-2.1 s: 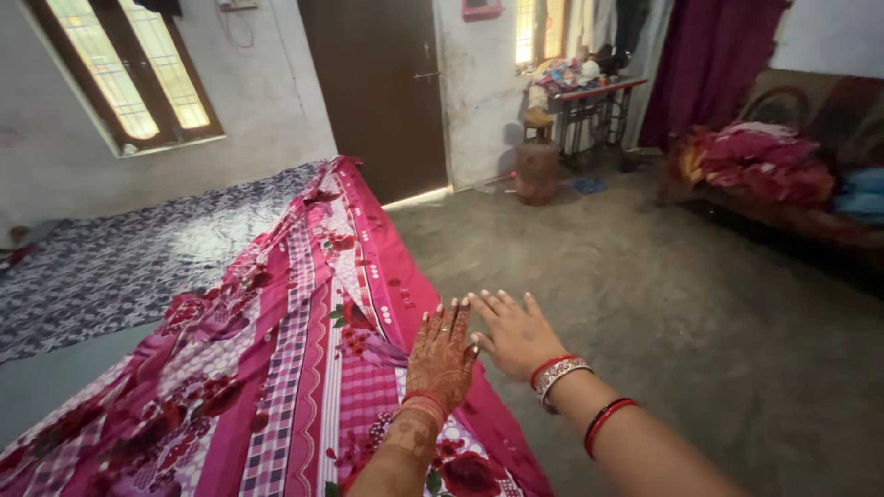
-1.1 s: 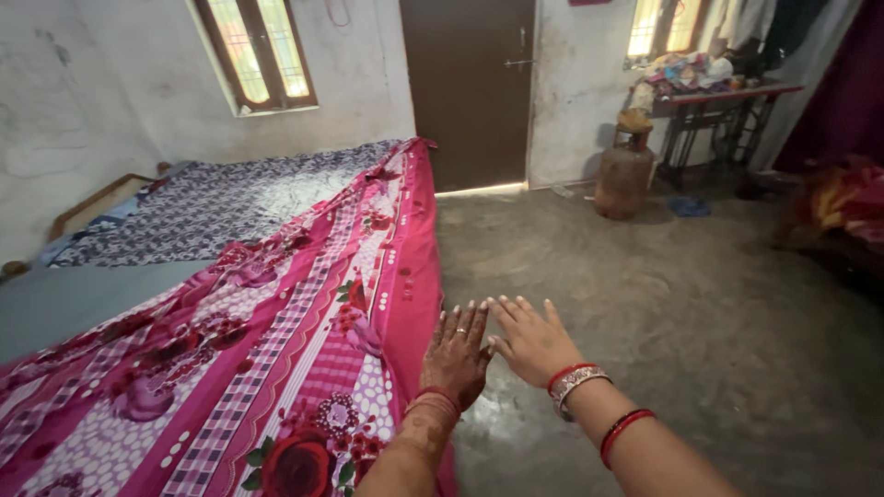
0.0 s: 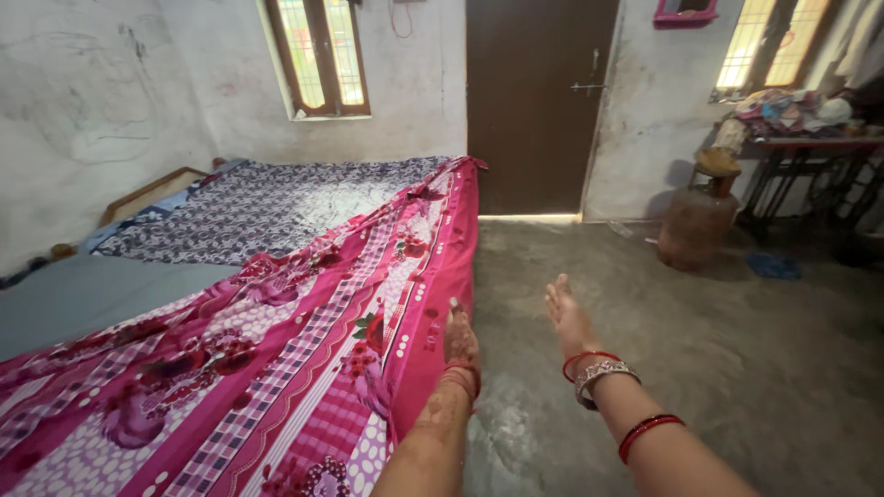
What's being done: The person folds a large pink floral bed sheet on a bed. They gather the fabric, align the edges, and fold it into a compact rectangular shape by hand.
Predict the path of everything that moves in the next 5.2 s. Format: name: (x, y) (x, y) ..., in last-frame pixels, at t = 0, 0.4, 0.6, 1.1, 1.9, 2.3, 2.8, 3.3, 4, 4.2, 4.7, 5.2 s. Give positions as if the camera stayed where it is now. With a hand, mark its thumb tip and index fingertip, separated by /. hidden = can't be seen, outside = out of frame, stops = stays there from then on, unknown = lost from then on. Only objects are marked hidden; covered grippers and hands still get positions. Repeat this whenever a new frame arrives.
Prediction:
pink floral bed sheet: (269, 359) (269, 359) (269, 359) (269, 359) (269, 359) (269, 359) (269, 359) (269, 359) (308, 376) stops
left hand: (452, 302)/(463, 309) (454, 291)/(455, 299) (449, 286)/(450, 301) (434, 303)/(430, 317) (413, 283)/(409, 293) (412, 300)/(417, 308) (406, 298)/(406, 306) (403, 308)/(391, 317) (408, 319)/(394, 321) (411, 321)/(399, 320) (430, 328)/(421, 330) (439, 365)/(416, 358)
right hand: (567, 278)/(557, 282) (548, 261)/(533, 271) (540, 255)/(524, 265) (491, 269)/(476, 277) (447, 259)/(438, 264) (432, 270)/(423, 277) (425, 277)/(414, 277) (419, 307)/(402, 301) (414, 306)/(412, 305) (411, 307)/(410, 306) (440, 323)/(437, 324) (418, 305)/(412, 305)

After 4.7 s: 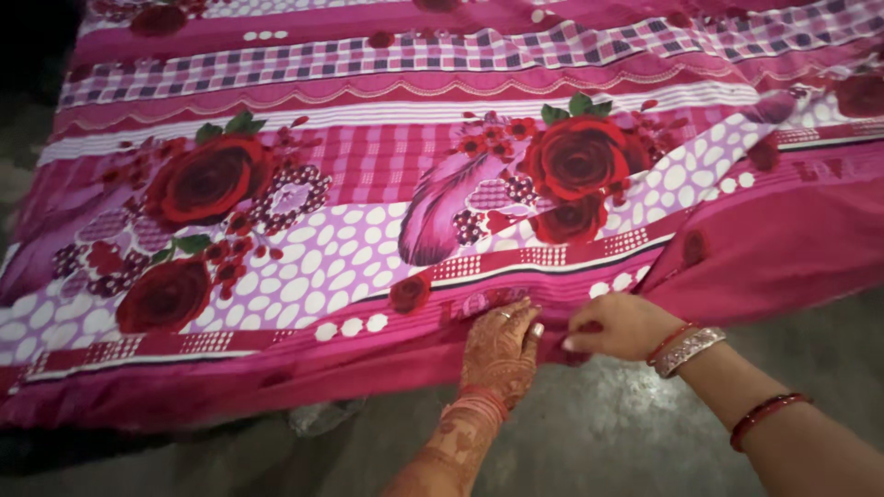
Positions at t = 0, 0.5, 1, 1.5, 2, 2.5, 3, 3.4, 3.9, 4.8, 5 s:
pink floral bed sheet: (428, 179) (427, 176) (421, 174) (411, 171) (407, 173) (407, 171) (411, 172) (412, 179) (405, 185) (406, 189) (410, 191)
left hand: (539, 327)/(535, 307) (471, 372)/(461, 325) (481, 350)/(464, 313) (452, 350)/(451, 300) (401, 364)/(398, 314) (377, 366)/(370, 319) (344, 369)/(337, 321) (341, 366)/(341, 327) (298, 388)/(291, 350) (277, 394)/(269, 355) (287, 338)/(291, 314)
right hand: (567, 343)/(575, 333) (578, 282)/(577, 270) (515, 349)/(495, 317) (494, 320)/(482, 291) (462, 332)/(446, 299) (402, 354)/(388, 318) (371, 342)/(364, 326) (364, 359)/(365, 333) (301, 374)/(284, 352) (302, 364)/(288, 342) (365, 299)/(364, 285)

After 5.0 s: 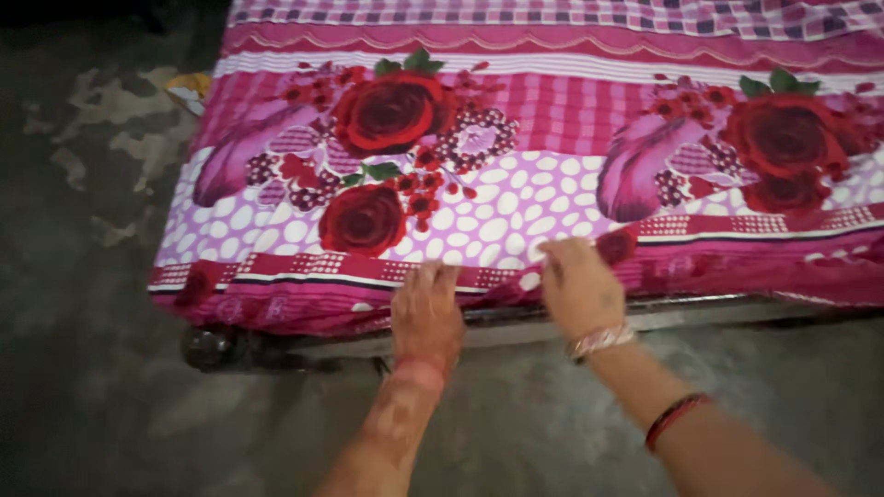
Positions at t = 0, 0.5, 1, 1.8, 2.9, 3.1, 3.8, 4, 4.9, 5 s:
pink floral bed sheet: (532, 155) (538, 137) (525, 126) (619, 129) (684, 118) (706, 115) (696, 147) (686, 152) (689, 160) (690, 168)
left hand: (448, 291)/(454, 267) (472, 229)/(472, 227) (445, 156)/(436, 151) (631, 240)/(622, 207) (666, 123)/(661, 105) (750, 179)/(760, 169) (734, 335)/(740, 293) (740, 324)/(740, 295) (716, 322)/(703, 317) (725, 326)/(712, 317)
right hand: (547, 261)/(544, 246) (584, 211)/(582, 203) (571, 107)/(580, 111) (729, 240)/(723, 225) (838, 88)/(838, 77) (834, 162)/(832, 149) (820, 337)/(809, 287) (818, 349)/(799, 294) (766, 345)/(757, 318) (773, 347)/(765, 318)

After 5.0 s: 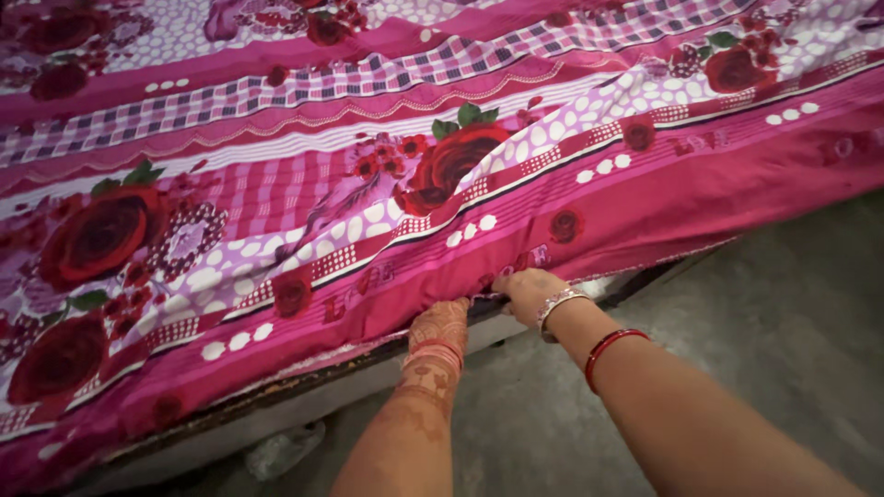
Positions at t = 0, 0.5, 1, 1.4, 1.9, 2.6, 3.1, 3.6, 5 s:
pink floral bed sheet: (380, 186) (404, 188) (420, 186) (433, 178) (444, 178) (462, 176) (468, 176) (444, 182) (375, 212)
left hand: (462, 307)/(461, 303) (467, 316)/(475, 301) (531, 311)/(527, 278) (530, 322)/(515, 272) (518, 309)/(505, 291) (556, 304)/(550, 287) (555, 317)/(560, 288) (471, 351)/(464, 312) (450, 363)/(425, 314)
right hand: (505, 313)/(497, 290) (568, 298)/(542, 271) (532, 286)/(521, 273) (561, 302)/(538, 269) (549, 300)/(531, 288) (584, 297)/(568, 282) (597, 307)/(581, 290) (553, 302)/(551, 301) (464, 364)/(440, 312)

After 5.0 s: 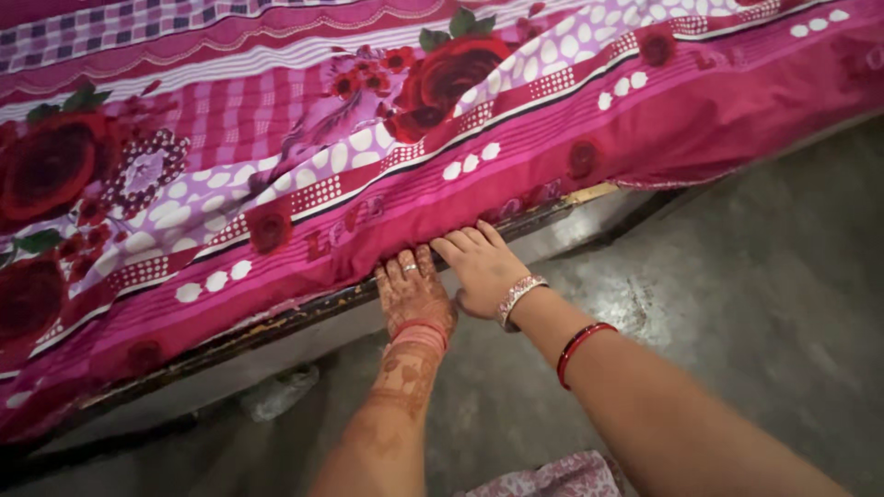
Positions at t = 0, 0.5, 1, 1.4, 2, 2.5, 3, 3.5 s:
pink floral bed sheet: (366, 131) (371, 158) (409, 159) (409, 159) (409, 159) (409, 159) (591, 96) (607, 95)
left hand: (445, 293)/(419, 243) (454, 332)/(428, 277) (514, 309)/(502, 249) (607, 328)/(613, 268) (683, 336)/(701, 269) (772, 273)/(786, 208) (787, 220)/(784, 185) (800, 212)/(806, 175)
right hand: (461, 292)/(436, 239) (483, 334)/(446, 271) (534, 317)/(524, 246) (630, 345)/(638, 272) (741, 347)/(743, 271) (821, 278)/(815, 207) (871, 205)/(857, 170) (845, 190)/(868, 170)

